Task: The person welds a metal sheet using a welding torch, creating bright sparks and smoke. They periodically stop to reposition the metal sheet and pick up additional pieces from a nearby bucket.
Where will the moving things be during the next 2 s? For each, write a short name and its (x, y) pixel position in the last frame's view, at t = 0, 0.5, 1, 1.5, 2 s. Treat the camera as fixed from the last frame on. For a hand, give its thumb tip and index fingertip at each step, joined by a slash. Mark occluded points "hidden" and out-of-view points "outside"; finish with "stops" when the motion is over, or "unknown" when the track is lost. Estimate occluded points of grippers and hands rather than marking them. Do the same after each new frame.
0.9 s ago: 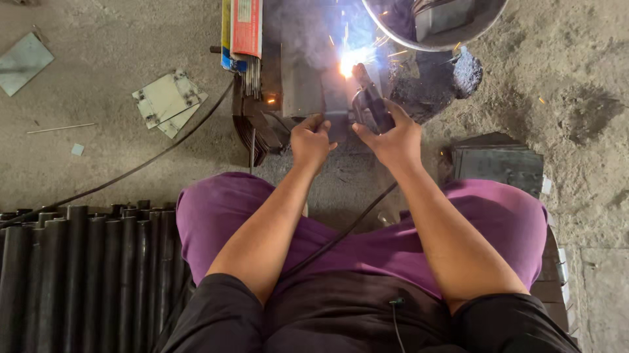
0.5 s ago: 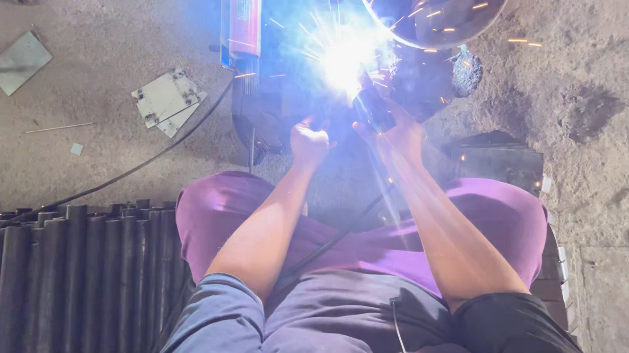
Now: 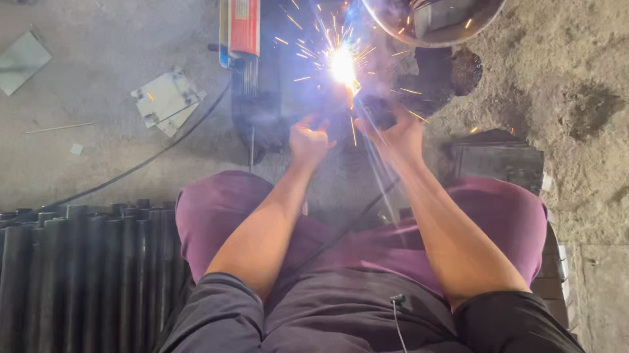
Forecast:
black welding electrode holder with cable: (374, 103) (373, 103) (372, 104) (425, 92) (396, 112)
left hand: (327, 122)/(326, 114) (326, 124)/(326, 114) (325, 125)/(324, 112) (325, 120)/(326, 116) (342, 136)/(341, 146)
right hand: (358, 123)/(376, 98) (356, 124)/(375, 96) (356, 124)/(374, 97) (440, 96)/(425, 97) (395, 135)/(402, 101)

